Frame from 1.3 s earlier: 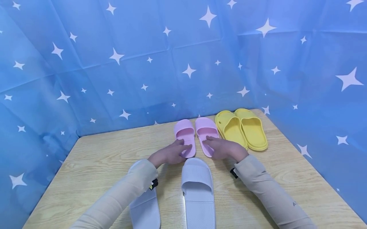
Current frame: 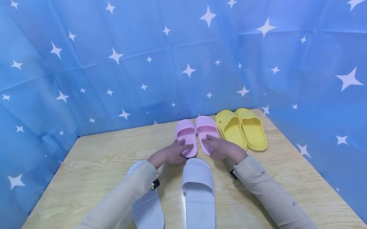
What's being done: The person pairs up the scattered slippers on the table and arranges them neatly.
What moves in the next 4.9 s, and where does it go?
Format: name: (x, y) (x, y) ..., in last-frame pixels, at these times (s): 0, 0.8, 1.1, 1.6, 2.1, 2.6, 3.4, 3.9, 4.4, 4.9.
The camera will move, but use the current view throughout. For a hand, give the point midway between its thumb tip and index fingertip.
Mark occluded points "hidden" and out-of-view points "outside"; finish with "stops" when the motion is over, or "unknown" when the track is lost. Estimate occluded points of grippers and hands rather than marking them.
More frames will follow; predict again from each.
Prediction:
light gray slipper: (148, 198) (148, 198) (142, 196) (143, 196) (144, 196) (143, 195) (141, 193) (140, 190) (140, 188) (140, 186)
light gray slipper: (199, 196) (199, 196) (199, 196) (199, 196) (192, 197) (183, 195) (175, 187) (173, 185) (172, 182) (172, 180)
left hand: (194, 153) (160, 159) (148, 171) (149, 176) (150, 177) (149, 176) (148, 174) (147, 171) (147, 169) (147, 167)
right hand: (211, 147) (201, 161) (199, 174) (196, 178) (188, 183) (178, 180) (170, 170) (170, 167) (170, 165) (171, 164)

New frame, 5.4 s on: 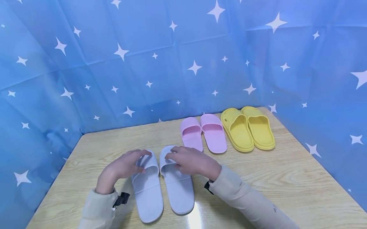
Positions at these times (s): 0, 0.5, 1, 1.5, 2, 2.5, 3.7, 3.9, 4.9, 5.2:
light gray slipper: (147, 183) (148, 184) (148, 184) (147, 182) (147, 182) (147, 177) (146, 173) stops
light gray slipper: (177, 178) (178, 178) (176, 179) (176, 178) (175, 177) (174, 173) (173, 171) stops
left hand: (153, 164) (158, 167) (160, 183) (162, 201) (161, 199) (161, 194) (159, 190) stops
right hand: (175, 164) (170, 180) (177, 201) (183, 203) (181, 200) (179, 198) (178, 195) stops

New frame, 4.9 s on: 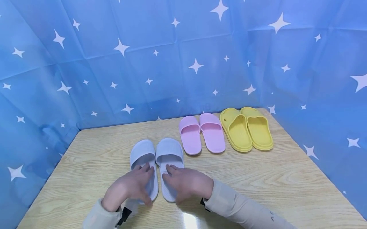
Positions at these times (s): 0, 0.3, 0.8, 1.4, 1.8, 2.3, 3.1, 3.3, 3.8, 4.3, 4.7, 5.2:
right hand: (176, 192) (175, 191) (175, 191) (174, 187) stops

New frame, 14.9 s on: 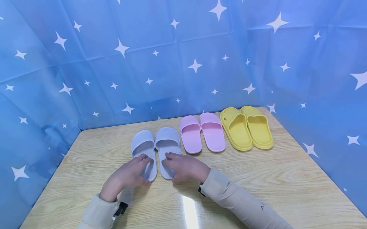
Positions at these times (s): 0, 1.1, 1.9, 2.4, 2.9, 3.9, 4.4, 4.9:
light gray slipper: (144, 155) hidden (145, 152) (145, 151) (145, 151) (145, 148) stops
right hand: (172, 172) (172, 169) (172, 169) (173, 168) (172, 167) (172, 166) stops

